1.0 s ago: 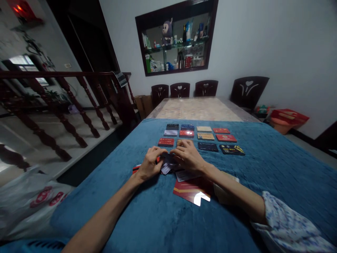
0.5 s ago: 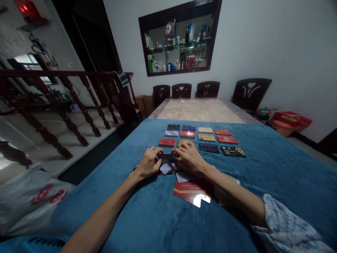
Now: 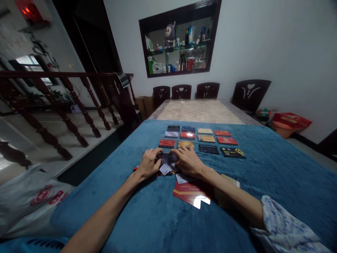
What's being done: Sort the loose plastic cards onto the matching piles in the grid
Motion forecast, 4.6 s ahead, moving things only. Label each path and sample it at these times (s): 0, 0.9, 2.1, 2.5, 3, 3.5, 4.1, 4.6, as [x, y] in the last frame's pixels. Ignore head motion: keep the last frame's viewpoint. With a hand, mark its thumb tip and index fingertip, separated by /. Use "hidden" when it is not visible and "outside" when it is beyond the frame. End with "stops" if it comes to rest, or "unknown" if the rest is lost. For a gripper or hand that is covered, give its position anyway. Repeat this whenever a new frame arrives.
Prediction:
lavender card with magnetic stripe: [167, 158] [168, 155] [170, 136] stops
left hand: [159, 159]/[163, 154] [161, 162]/[166, 150] [164, 142]/[167, 137] [165, 137]/[168, 134] [165, 137]/[168, 135] [166, 138]/[168, 136] [164, 138]/[168, 136] [158, 139]/[162, 136]
right hand: [177, 163]/[170, 153] [176, 162]/[174, 149] [176, 142]/[177, 137] [177, 137]/[177, 134] [177, 137]/[177, 134] [177, 138]/[177, 136] [176, 138]/[177, 136] [174, 137]/[173, 135]

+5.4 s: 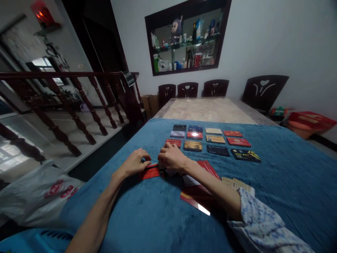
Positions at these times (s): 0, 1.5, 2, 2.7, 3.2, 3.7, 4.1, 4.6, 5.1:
red card with magnetic stripe: [151, 171] [152, 164] [153, 160] [153, 153] [156, 152] [155, 156] [155, 155] [157, 155] [157, 152]
left hand: [150, 162]/[150, 163] [144, 165]/[148, 167] [145, 162]/[151, 162] [151, 158]/[152, 155] [150, 155]/[149, 152] [149, 157]/[153, 154] [148, 156]/[153, 152] [149, 161]/[154, 151] [150, 158]/[154, 148]
right hand: [161, 163]/[159, 162] [159, 164]/[161, 166] [160, 159]/[160, 160] [160, 159]/[158, 158] [162, 153]/[159, 151] [162, 155]/[159, 153] [164, 154]/[159, 151] [166, 157]/[159, 150] [165, 156]/[160, 147]

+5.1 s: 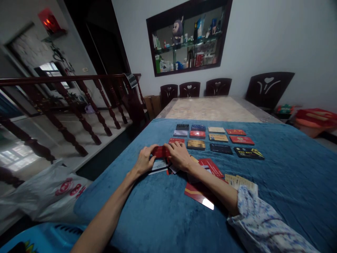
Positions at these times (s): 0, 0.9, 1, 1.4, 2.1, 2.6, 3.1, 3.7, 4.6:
red card with magnetic stripe: [161, 151] [172, 146] [175, 144] [188, 139] [198, 132] stops
left hand: [154, 157]/[158, 147] [163, 152]/[167, 141] [167, 151]/[171, 139] [179, 144]/[182, 136] [189, 137]/[192, 132] [190, 135]/[192, 132] [190, 136]/[192, 134] [189, 136]/[192, 134] [182, 137]/[185, 137]
right hand: [169, 154]/[163, 146] [180, 149]/[176, 141] [183, 149]/[180, 140] [194, 144]/[192, 136] [203, 137]/[202, 133] [204, 136]/[202, 133] [204, 137]/[202, 134] [204, 137]/[202, 135] [202, 134]/[201, 136]

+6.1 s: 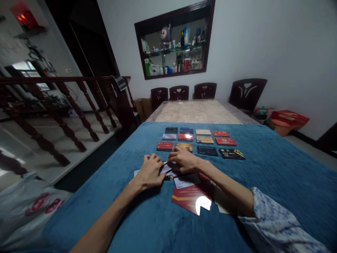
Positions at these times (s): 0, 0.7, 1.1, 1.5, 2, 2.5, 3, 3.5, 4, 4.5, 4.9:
lavender card with magnetic stripe: [165, 168] [164, 162] [164, 159] [165, 156] [166, 155] [163, 154] [164, 159] [163, 157] [164, 156] [164, 155] [164, 153]
left hand: [165, 173]/[164, 170] [157, 162]/[160, 164] [155, 159]/[159, 161] [156, 158]/[158, 158] [157, 159]/[159, 158] [157, 157]/[159, 155] [156, 160]/[161, 156] [154, 160]/[159, 155] [155, 160]/[159, 153] [157, 161]/[160, 150] [158, 160]/[161, 148]
right hand: [173, 169]/[167, 165] [170, 159]/[169, 160] [172, 159]/[173, 162] [171, 160]/[172, 160] [171, 158]/[167, 158] [170, 155]/[168, 155] [169, 156]/[167, 156] [172, 158]/[164, 152] [172, 159]/[164, 151] [172, 160]/[166, 149] [171, 158]/[168, 148]

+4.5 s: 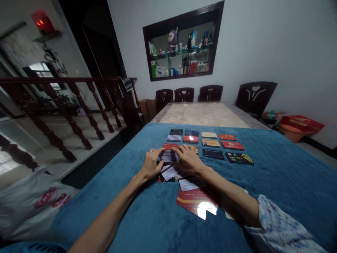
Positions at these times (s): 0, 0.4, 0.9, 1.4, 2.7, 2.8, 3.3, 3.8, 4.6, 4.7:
lavender card with magnetic stripe: [168, 156] [168, 154] [170, 150] [173, 141] [174, 136] stops
left hand: [162, 161]/[165, 150] [163, 161]/[166, 149] [162, 157]/[168, 146] [164, 147]/[170, 142] [168, 140]/[171, 139] [168, 140]/[172, 139] [167, 141]/[172, 139] [167, 141]/[172, 138] [168, 137]/[170, 139] [169, 139]/[172, 141]
right hand: [177, 161]/[171, 150] [176, 159]/[174, 149] [176, 158]/[175, 147] [178, 149]/[178, 142] [179, 141]/[180, 139] [180, 141]/[180, 139] [180, 142]/[179, 138] [180, 141]/[179, 138] [184, 136]/[184, 137] [186, 137]/[186, 139]

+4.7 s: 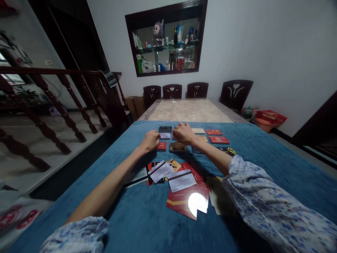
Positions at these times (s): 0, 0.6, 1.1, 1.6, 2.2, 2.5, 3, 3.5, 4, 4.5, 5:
black card with cream back: [223, 197] [223, 197] [223, 197] [223, 197] [232, 200] [233, 200] [233, 189] [227, 179] [228, 179] [227, 172] [229, 156]
left hand: [158, 138]/[160, 140] [178, 154]/[180, 157] [200, 173]/[201, 176] [236, 209]/[220, 191] [243, 218]/[228, 192] [239, 213]/[229, 196] [226, 192]/[226, 193] [212, 185]/[222, 175] [210, 185]/[222, 173] [210, 177]/[221, 164] [215, 163]/[219, 149]
right hand: [174, 135]/[175, 137] [190, 148]/[191, 150] [211, 163]/[211, 165] [231, 185]/[215, 181] [239, 197]/[222, 185] [239, 199]/[224, 187] [238, 186]/[228, 186] [237, 182]/[228, 175] [236, 178]/[225, 171] [235, 178]/[226, 163] [235, 163]/[229, 148]

